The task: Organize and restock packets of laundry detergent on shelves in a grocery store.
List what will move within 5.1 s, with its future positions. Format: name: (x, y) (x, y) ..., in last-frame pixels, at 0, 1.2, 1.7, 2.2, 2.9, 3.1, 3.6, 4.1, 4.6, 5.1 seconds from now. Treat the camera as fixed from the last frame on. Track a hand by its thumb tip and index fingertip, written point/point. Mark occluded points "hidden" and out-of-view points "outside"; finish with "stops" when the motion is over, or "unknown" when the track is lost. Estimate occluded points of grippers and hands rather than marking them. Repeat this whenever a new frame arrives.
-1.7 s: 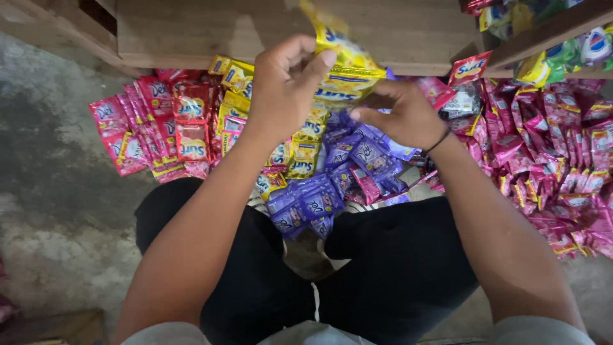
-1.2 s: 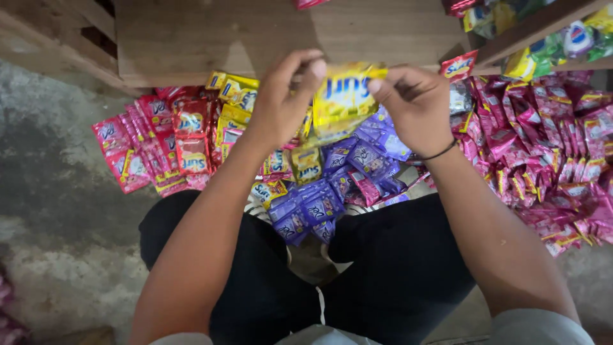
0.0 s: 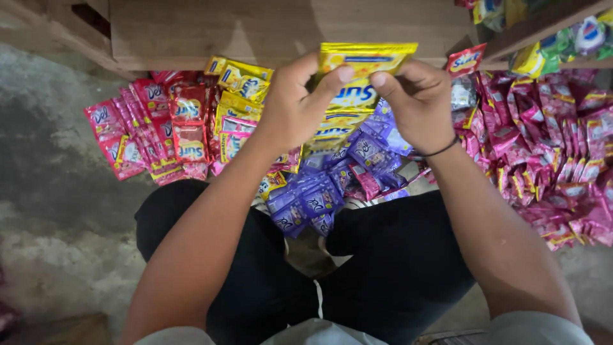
yellow Surf sachet strip: (356, 91) (357, 71) (416, 66) (439, 58) (357, 88) (339, 96) (194, 40) (157, 16) outside (137, 6)
left hand: (350, 71)/(350, 57) (293, 35)/(305, 29) (337, 116)/(373, 66) (360, 114)/(367, 41) (345, 99)/(335, 57) (330, 82)/(323, 60) (180, 22)/(169, 9) (145, 9)/(143, 3) (177, 61)/(165, 16) (158, 42)/(165, 23)
right hand: (374, 82)/(371, 67) (372, 53)/(330, 65) (412, 38)/(401, 23) (434, 28)/(434, 8) (380, 62)/(383, 45) (354, 75)/(361, 54) (325, 130)/(317, 97) (341, 160)/(331, 141) (335, 168)/(326, 149) (334, 168)/(326, 148)

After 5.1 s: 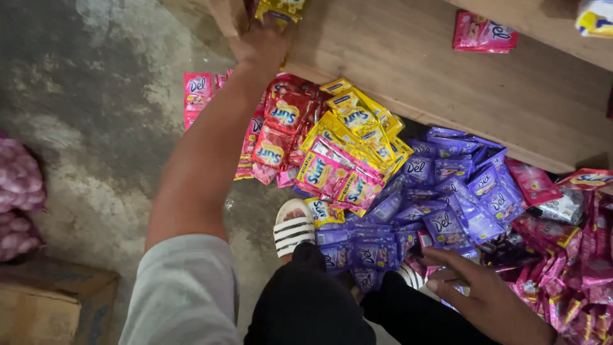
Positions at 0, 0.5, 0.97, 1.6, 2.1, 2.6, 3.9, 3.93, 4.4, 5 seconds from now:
yellow Surf sachet strip: (280, 10) (291, 29) (298, 9) stops
yellow Surf sachet strip: (345, 141) (345, 141) (345, 141) (345, 141) (345, 141) (345, 141) (436, 174) (442, 181) (457, 187) (457, 202)
pink Surf sachet strip: (338, 177) (338, 177) (338, 177) (365, 201) (376, 191) (370, 227) (353, 265) stops
left hand: (274, 44)/(289, 26) (275, 29)/(289, 8) (336, 99)/(344, 85) (348, 199)/(365, 183) (406, 207)/(400, 189) (378, 283)/(382, 273) (531, 212)/(524, 202) (549, 227)/(543, 213) (461, 254)/(450, 238) (481, 229)/(479, 206)
right hand: (431, 287)/(423, 249) (435, 293)/(421, 255) (434, 303)/(423, 265) (414, 261)/(409, 229) (419, 224)/(424, 182) (433, 243)/(428, 211) (543, 189)/(481, 196) (549, 188)/(477, 199) (550, 221)/(551, 198) (542, 228)/(520, 222)

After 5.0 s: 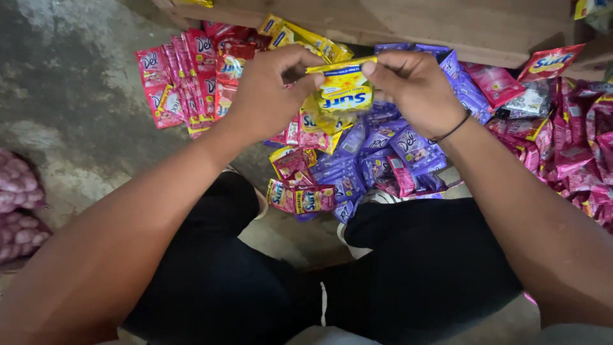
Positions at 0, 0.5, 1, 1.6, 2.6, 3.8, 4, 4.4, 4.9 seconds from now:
yellow Surf sachet strip: (343, 94) (342, 78) (399, 73) (415, 142) (372, 156) (366, 68) (365, 66) (322, 81) (307, 55)
left hand: (320, 81)/(318, 66) (324, 61)/(326, 49) (313, 107)/(308, 104) (302, 98)/(310, 91) (311, 63)/(314, 52) (354, 63)/(353, 51) (352, 60)/(350, 49) (299, 10)/outside (300, 86)/(306, 94)
right hand: (366, 70)/(356, 74) (348, 93)/(349, 63) (459, 32)/(448, 37) (520, 85)/(479, 80) (508, 137)/(447, 114) (388, 70)/(388, 61) (376, 80)/(396, 22) (341, 88)/(337, 66) (332, 48)/(330, 41)

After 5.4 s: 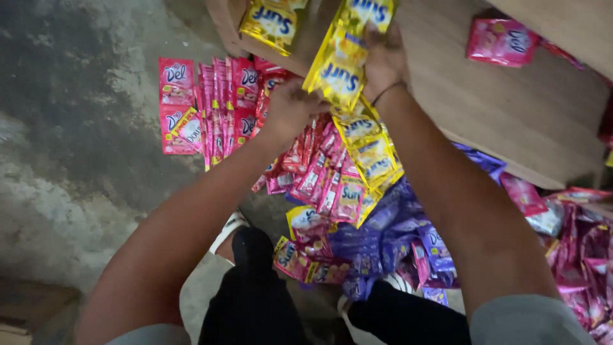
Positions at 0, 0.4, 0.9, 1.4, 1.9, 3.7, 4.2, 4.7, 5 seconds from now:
yellow Surf sachet strip: (351, 46) (289, 11) (289, 10) (530, 36) stops
yellow Surf sachet strip: (366, 142) (366, 142) (366, 142) (366, 142) (401, 136) outside (591, 146) outside outside
left hand: (322, 92)/(323, 88) (299, 60)/(297, 57) (298, 51)/(287, 55) (316, 88)/(310, 102) (366, 96)/(361, 95) (375, 72)/(376, 101) (368, 115)/(370, 118) (517, 138)/(517, 113) (502, 128)/(495, 114)
right hand: (371, 23)/(373, 16) (340, 11)/(345, 5) (343, 13)/(345, 5) (355, 39)/(358, 35) (405, 155)/(409, 137) outside outside (598, 53)/(588, 55) (562, 38)/(540, 46)

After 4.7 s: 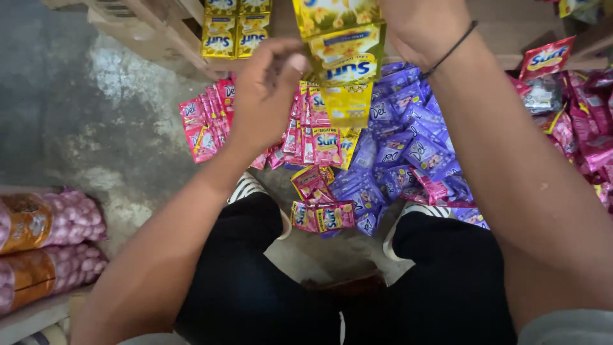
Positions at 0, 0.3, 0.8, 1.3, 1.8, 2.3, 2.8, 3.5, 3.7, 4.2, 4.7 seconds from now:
yellow Surf sachet strip: (345, 53) (324, 52) (309, 81) (283, 61) (317, 71) (282, 95) (302, 83) (300, 95) (293, 101) (294, 93) (299, 90)
left hand: (299, 61)/(299, 50) (299, 61)/(299, 57) (263, 40)/(273, 38) (242, 37)/(240, 39) (276, 71)/(307, 78) (191, 27)/(257, 13) (214, 22)/(305, 34) (219, 23)/(301, 37) (240, 29)/(278, 31) (257, 40)/(257, 19) (251, 56)/(249, 55)
right hand: outside outside/(340, 9) (336, 47)/(331, 91) (319, 54)/(298, 102) (329, 3)/(306, 10) (297, 77)/(269, 83) (354, 10)/(288, 54) (322, 47)/(280, 64) (304, 129)/(294, 128) (325, 141)/(323, 128) (315, 97)/(307, 83)

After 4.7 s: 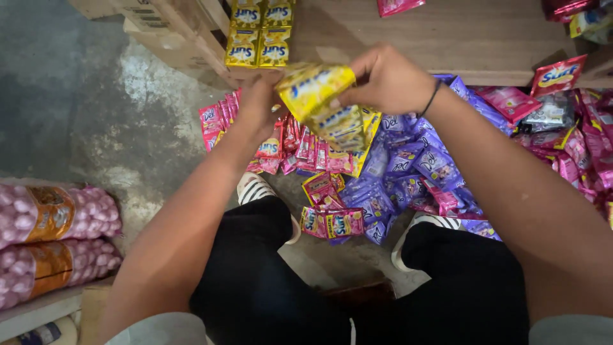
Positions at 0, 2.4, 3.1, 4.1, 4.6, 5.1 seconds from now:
yellow Surf sachet strip: (323, 101) (338, 92) (316, 70) (325, 93) (313, 79) (314, 81)
left hand: (279, 69)/(277, 69) (291, 63)/(342, 60) (305, 64)/(305, 39) (309, 110)/(308, 94) (299, 102)/(307, 105) (301, 94)/(311, 97)
right hand: (339, 106)/(332, 94) (365, 53)/(359, 42) (353, 58)/(348, 35) (332, 96)/(332, 83) (326, 74)/(322, 66) (329, 73)/(329, 63)

